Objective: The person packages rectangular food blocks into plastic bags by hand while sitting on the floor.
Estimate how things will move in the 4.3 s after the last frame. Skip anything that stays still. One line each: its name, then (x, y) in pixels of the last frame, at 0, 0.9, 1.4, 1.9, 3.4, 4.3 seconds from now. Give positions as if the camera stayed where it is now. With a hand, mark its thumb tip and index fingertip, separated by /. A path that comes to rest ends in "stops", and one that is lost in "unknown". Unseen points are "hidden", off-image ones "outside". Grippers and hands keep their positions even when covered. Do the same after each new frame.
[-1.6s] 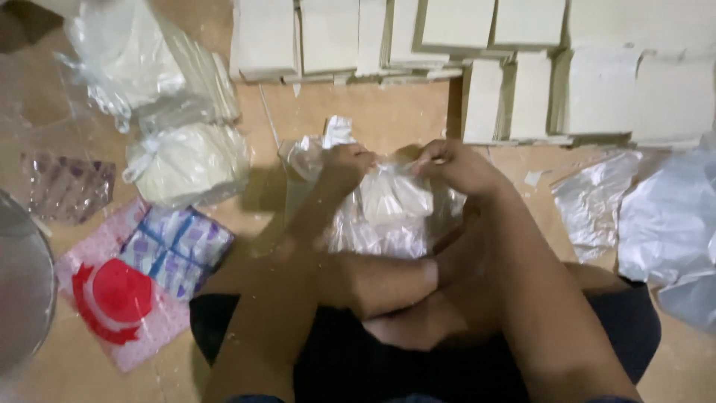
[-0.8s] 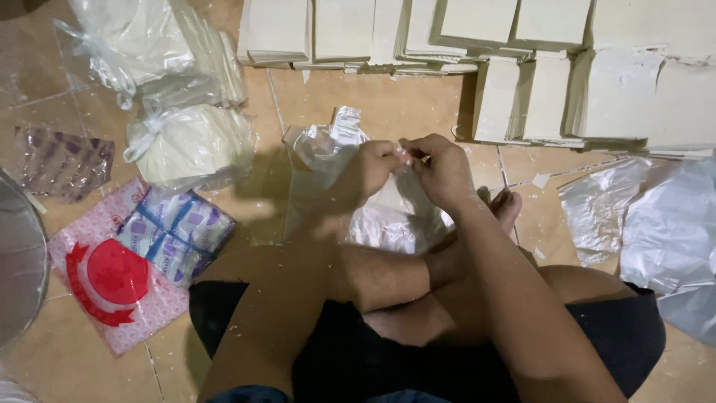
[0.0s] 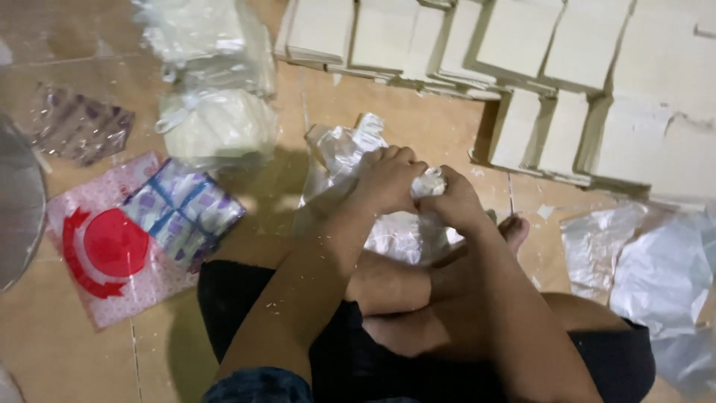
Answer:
cream food block in knotted clear bag: (416, 186) (192, 143) (201, 106) (204, 127) stops
clear plastic bag: hidden hidden hidden (349, 173) (451, 197) (452, 169)
left hand: (416, 208)/(424, 172) (195, 159)/(166, 133) (186, 112)/(164, 106) (219, 122)/(171, 75) (375, 153)/(385, 147) (451, 146)/(443, 149)
right hand: (416, 204)/(429, 181) (240, 135)/(251, 105) (217, 94)/(244, 99) (346, 166)/(368, 138) (582, 181)/(541, 171) (558, 168)/(518, 163)

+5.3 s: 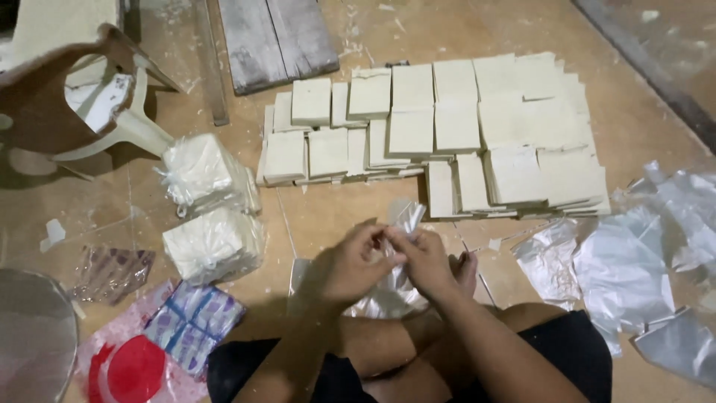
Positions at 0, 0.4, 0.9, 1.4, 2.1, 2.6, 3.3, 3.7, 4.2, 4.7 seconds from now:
clear plastic bag: (397, 252) (384, 255) (384, 250) (380, 293) (363, 288) (353, 285) (415, 265) (420, 266) (359, 229) (365, 240)
cream rectangular food block with ragged edge: (517, 176) (517, 176) (517, 176) (517, 176) (508, 164) (417, 174) (399, 234) (405, 273) (359, 222) (369, 235)
left hand: (407, 263)/(394, 238) (367, 232)/(370, 231) (359, 230)/(359, 225) (410, 193)/(398, 187) (532, 162)/(491, 159) (426, 175)/(417, 152) (390, 262)/(372, 224) (385, 291)/(411, 261) (346, 221)/(340, 212) (353, 238)/(346, 223)
right hand: (390, 232)/(398, 252) (387, 230)/(407, 256) (417, 243)/(410, 204) (394, 266)/(395, 270) (398, 255)/(404, 260) (382, 245)/(385, 248) (421, 224)/(419, 240) (428, 224)/(428, 240) (387, 261)/(389, 273) (363, 260)/(358, 271)

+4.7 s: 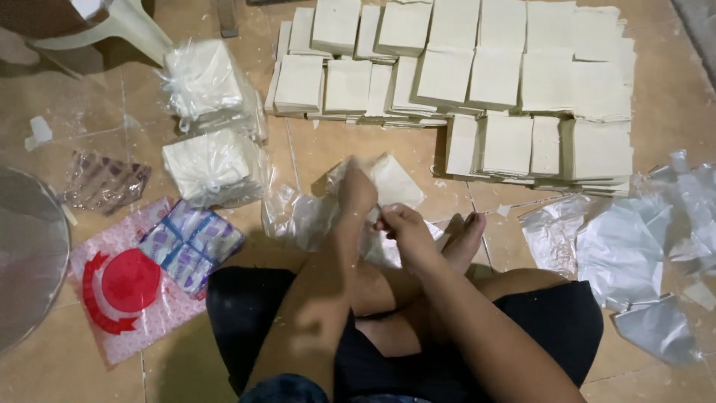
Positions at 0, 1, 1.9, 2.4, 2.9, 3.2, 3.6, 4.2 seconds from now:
clear plastic bag: (383, 190) (391, 217) (384, 227) (390, 208) (388, 202) (388, 204) (387, 220) (389, 224)
cream rectangular food block with ragged edge: (386, 186) (391, 222) (381, 232) (390, 211) (386, 205) (387, 208) (386, 223) (389, 226)
left hand: (367, 187)/(361, 171) (387, 187)/(396, 177) (399, 194)/(398, 205) (382, 216)/(375, 184) (393, 223)/(388, 183) (400, 213)/(385, 193) (394, 230)/(387, 201) (364, 203)/(360, 201)
right hand: (384, 210)/(378, 220) (397, 195)/(398, 205) (397, 206)/(397, 193) (430, 179)/(440, 172) (394, 190)/(397, 190) (395, 189)/(401, 201) (392, 197)/(395, 204) (423, 206)/(424, 204)

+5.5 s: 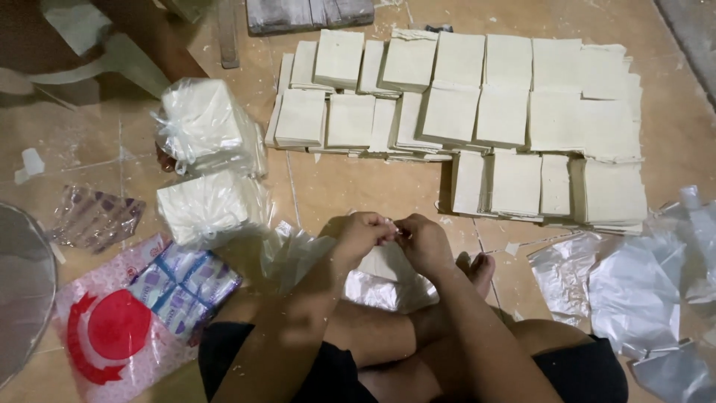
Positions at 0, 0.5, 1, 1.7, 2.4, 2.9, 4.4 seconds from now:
clear plastic bag: (386, 257) (395, 244) (399, 223) (315, 227) (190, 189) (190, 196) (190, 196)
cream rectangular food block with ragged edge: (386, 261) (395, 244) (399, 223) (315, 227) (190, 189) (190, 196) (190, 196)
clear plastic bag: hidden hidden hidden hidden hidden (386, 259) (442, 254)
left hand: (392, 226)/(392, 228) (391, 263)/(379, 225) (393, 242)/(377, 218) (289, 241)/(283, 215) (178, 189)/(133, 175) (212, 220)/(194, 185) (437, 262)/(417, 205)
right hand: (396, 235)/(396, 228) (397, 262)/(414, 249) (421, 229)/(415, 209) (340, 210)/(354, 200) (221, 182)/(237, 167) (417, 242)/(422, 244) (440, 243)/(429, 238)

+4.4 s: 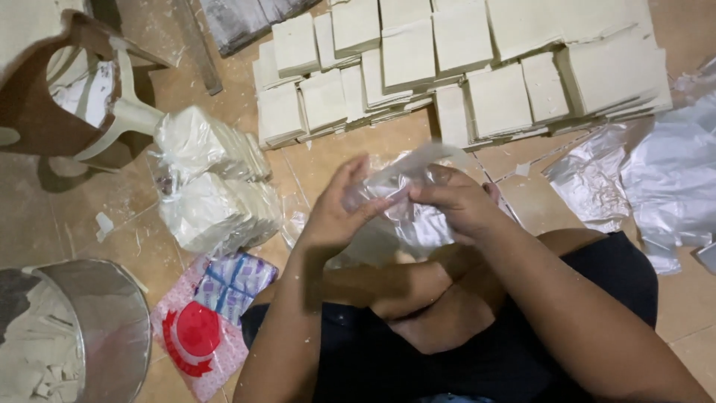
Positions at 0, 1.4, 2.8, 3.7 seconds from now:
clear plastic bag: (405, 196) (386, 219) (415, 255) (403, 248)
cream rectangular food block: (500, 101) (500, 101) (500, 101) (463, 108)
left hand: (390, 204)/(365, 158) (368, 206)/(366, 207) (416, 141)/(406, 131) (477, 104)/(433, 83)
right hand: (405, 187)/(397, 186) (387, 207)/(422, 219) (413, 233)/(420, 227) (399, 218)/(408, 227)

